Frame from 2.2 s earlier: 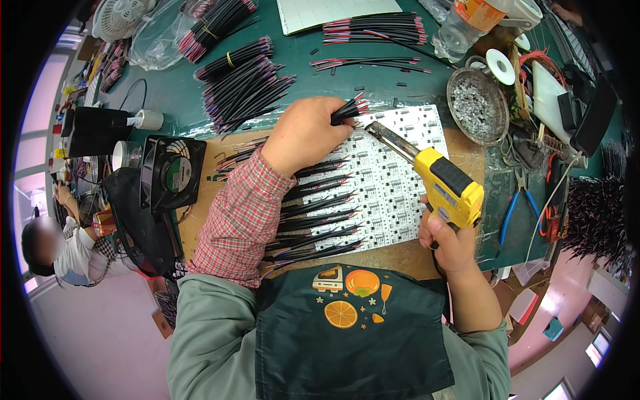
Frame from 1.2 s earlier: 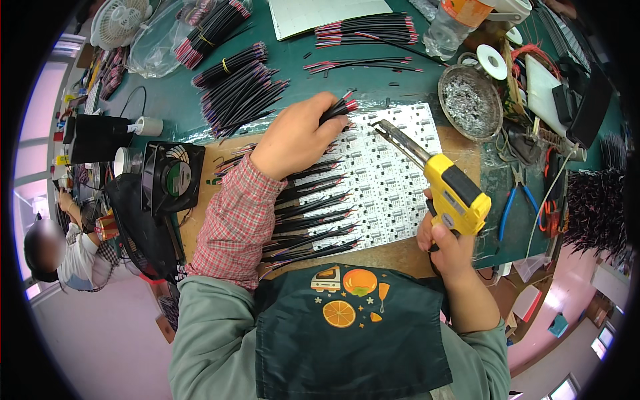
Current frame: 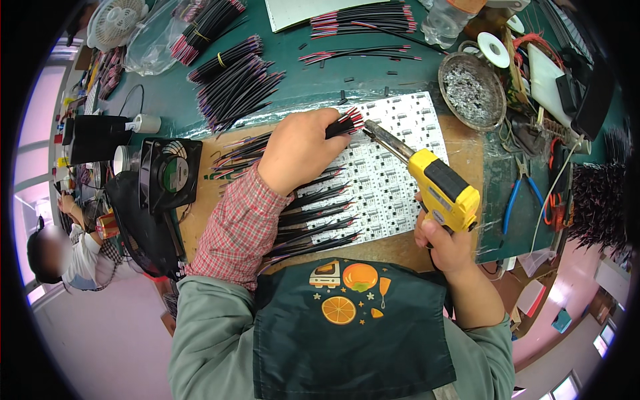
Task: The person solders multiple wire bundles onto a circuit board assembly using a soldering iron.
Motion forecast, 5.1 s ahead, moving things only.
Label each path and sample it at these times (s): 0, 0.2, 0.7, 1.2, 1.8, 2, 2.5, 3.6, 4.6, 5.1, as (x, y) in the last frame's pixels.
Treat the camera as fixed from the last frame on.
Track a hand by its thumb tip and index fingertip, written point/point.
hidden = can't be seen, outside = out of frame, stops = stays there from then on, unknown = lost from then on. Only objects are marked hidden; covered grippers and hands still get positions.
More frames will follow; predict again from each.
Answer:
yellow soldering gun: (434, 180) (434, 179) (443, 184) (436, 183) (441, 190) (439, 189) (443, 189) (442, 201) stops
bunch of black wires with red tips: (339, 126) (338, 126) (338, 125) (337, 123) (336, 122) (336, 121) (338, 122) (341, 144) stops
left hand: (346, 140)/(333, 129) (347, 139)/(334, 129) (348, 139)/(334, 127) (345, 139)/(335, 128) (346, 137)/(339, 129) (346, 139)/(342, 130) (344, 139)/(338, 130) (350, 155)/(337, 144) (352, 155)/(343, 141) (352, 153)/(338, 146)
right hand: (422, 224)/(420, 196) (422, 222)/(419, 201) (428, 227)/(426, 192) (424, 227)/(420, 200) (427, 231)/(426, 197) (425, 230)/(421, 201) (428, 232)/(423, 197) (427, 243)/(429, 206) (427, 245)/(424, 214) (425, 244)/(423, 216)

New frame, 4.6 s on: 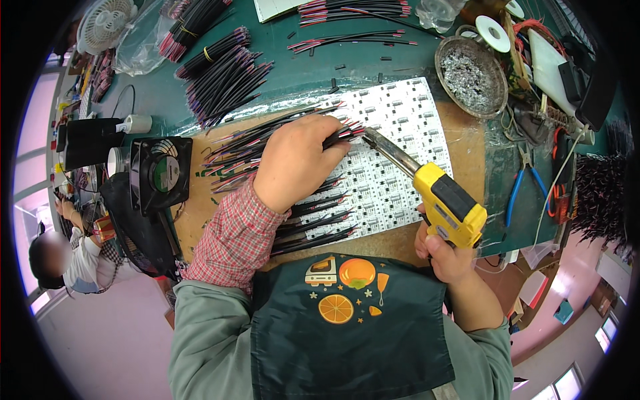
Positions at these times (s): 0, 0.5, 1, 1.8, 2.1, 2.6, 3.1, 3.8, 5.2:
yellow soldering gun: (440, 195) (439, 193) (447, 199) (448, 201) (444, 200) (452, 203) (449, 200) (453, 206) (443, 212)
bunch of black wires with red tips: (337, 136) (337, 135) (338, 131) (339, 130) (338, 131) (339, 131) (319, 113) (337, 154) (343, 153)
left hand: (346, 146)/(336, 132) (346, 143)/(331, 136) (345, 142)/(333, 136) (344, 144)/(336, 134) (343, 146)/(338, 135) (345, 146)/(338, 134) (330, 128)/(325, 116) (342, 160)/(339, 141) (351, 164)/(341, 147)
right hand: (426, 240)/(423, 206) (424, 238)/(423, 209) (429, 243)/(426, 207) (430, 247)/(427, 207) (427, 245)/(424, 212) (432, 248)/(427, 207) (432, 246)/(426, 204) (432, 253)/(429, 209) (426, 258)/(427, 223)

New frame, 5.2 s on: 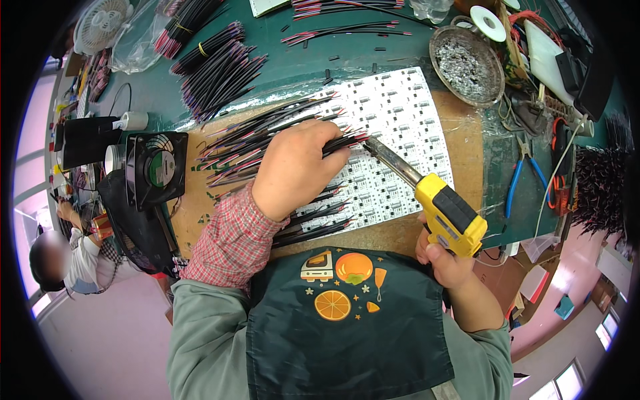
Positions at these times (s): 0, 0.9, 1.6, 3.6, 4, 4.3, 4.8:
yellow soldering gun: (441, 203) (447, 210) (442, 208) (444, 213) (444, 213) (449, 211) (454, 210)
bunch of black wires with red tips: (338, 144) (338, 142) (338, 142) (339, 142) (338, 143) (338, 142) (320, 113)
left hand: (346, 155)/(336, 139) (345, 154)/(336, 138) (345, 154)/(335, 141) (345, 154)/(337, 140) (345, 155)/(337, 141) (346, 154)/(338, 142) (321, 128)/(318, 114)
right hand: (424, 250)/(425, 214) (427, 257)/(427, 215) (424, 253)/(424, 219) (424, 257)/(426, 220) (424, 256)/(425, 229) (429, 255)/(428, 220) (434, 255)/(431, 212)

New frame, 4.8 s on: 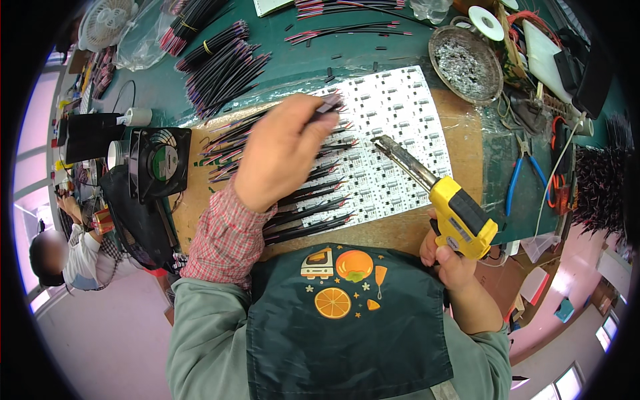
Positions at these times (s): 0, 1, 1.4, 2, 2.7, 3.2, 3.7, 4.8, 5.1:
yellow soldering gun: (454, 207) (449, 223) (451, 221) (451, 221) (443, 219) (449, 225) (446, 222) (452, 227) (461, 218)
bunch of black wires with red tips: (322, 109) (339, 157) (331, 157) (335, 158) (342, 161) (341, 160) hidden (342, 159) (340, 159)
left hand: (323, 123)/(320, 110) (347, 168)/(341, 152) (343, 165)/(338, 153) (347, 165)/(344, 150) (349, 169)/(342, 157) (350, 167)/(340, 158) unknown
right hand: (435, 252)/(432, 209) (429, 263)/(429, 252) (431, 261)/(428, 248) (432, 261)/(429, 242) (425, 260)/(424, 240) (430, 265)/(429, 252) (429, 263)/(426, 242) (432, 268)/(430, 260) (440, 263)/(438, 230)

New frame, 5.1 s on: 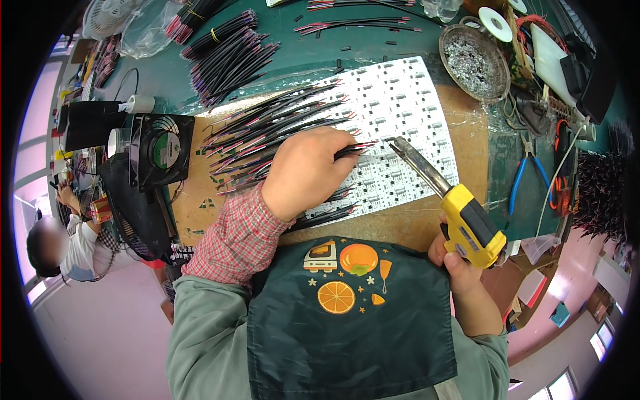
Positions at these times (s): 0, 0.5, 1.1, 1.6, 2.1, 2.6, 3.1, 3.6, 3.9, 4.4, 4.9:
yellow soldering gun: (465, 215) (453, 210) (454, 213) (446, 219) (440, 218) (443, 219) (446, 222) stops
bunch of black wires with red tips: (346, 151) (323, 139) (320, 152) (340, 162) (341, 164) (340, 163) (339, 163) stops
white circuit board panel: (377, 137) (365, 132) stops
left hand: (353, 160)/(349, 146) (338, 147)/(331, 138) (329, 152)/(339, 126) (340, 170)/(339, 157) (342, 168)/(340, 157) unknown
right hand: (443, 258)/(441, 226) (432, 253)/(432, 244) (432, 255)/(433, 246) (427, 262)/(427, 246) (423, 261)/(425, 244) (426, 260)/(426, 246) (428, 264)/(427, 249) (425, 262)/(425, 243) (426, 262)/(425, 243) stops

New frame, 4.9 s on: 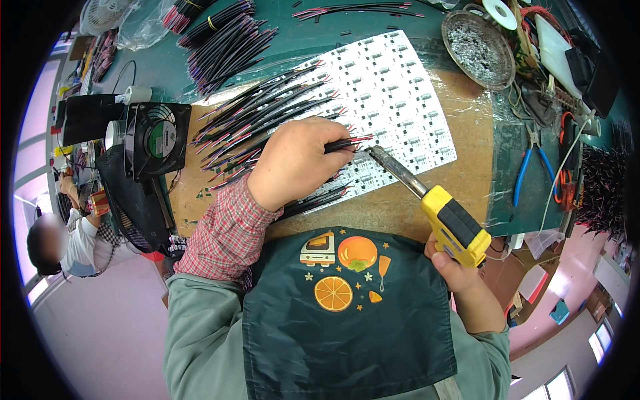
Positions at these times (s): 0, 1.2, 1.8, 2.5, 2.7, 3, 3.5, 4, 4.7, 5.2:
yellow soldering gun: (447, 216) (452, 230) (455, 228) (446, 226) (444, 226) (446, 228) (448, 231) stops
bunch of black wires with red tips: (338, 145) (344, 170) (333, 162) (344, 168) (345, 168) (344, 167) (343, 166) (343, 165) (344, 164) hidden
left hand: (346, 157)/(343, 144) (352, 175)/(351, 163) (348, 170)/(350, 157) (353, 174)/(345, 164) (353, 174)/(345, 165) unknown
right hand: (428, 258)/(428, 239) (429, 269)/(431, 254) (432, 268)/(433, 255) (426, 267)/(428, 245) (425, 267)/(426, 243) (425, 267)/(427, 250) (427, 268)/(430, 250) (425, 269)/(428, 247) (428, 271)/(432, 252) (427, 273)/(430, 252)

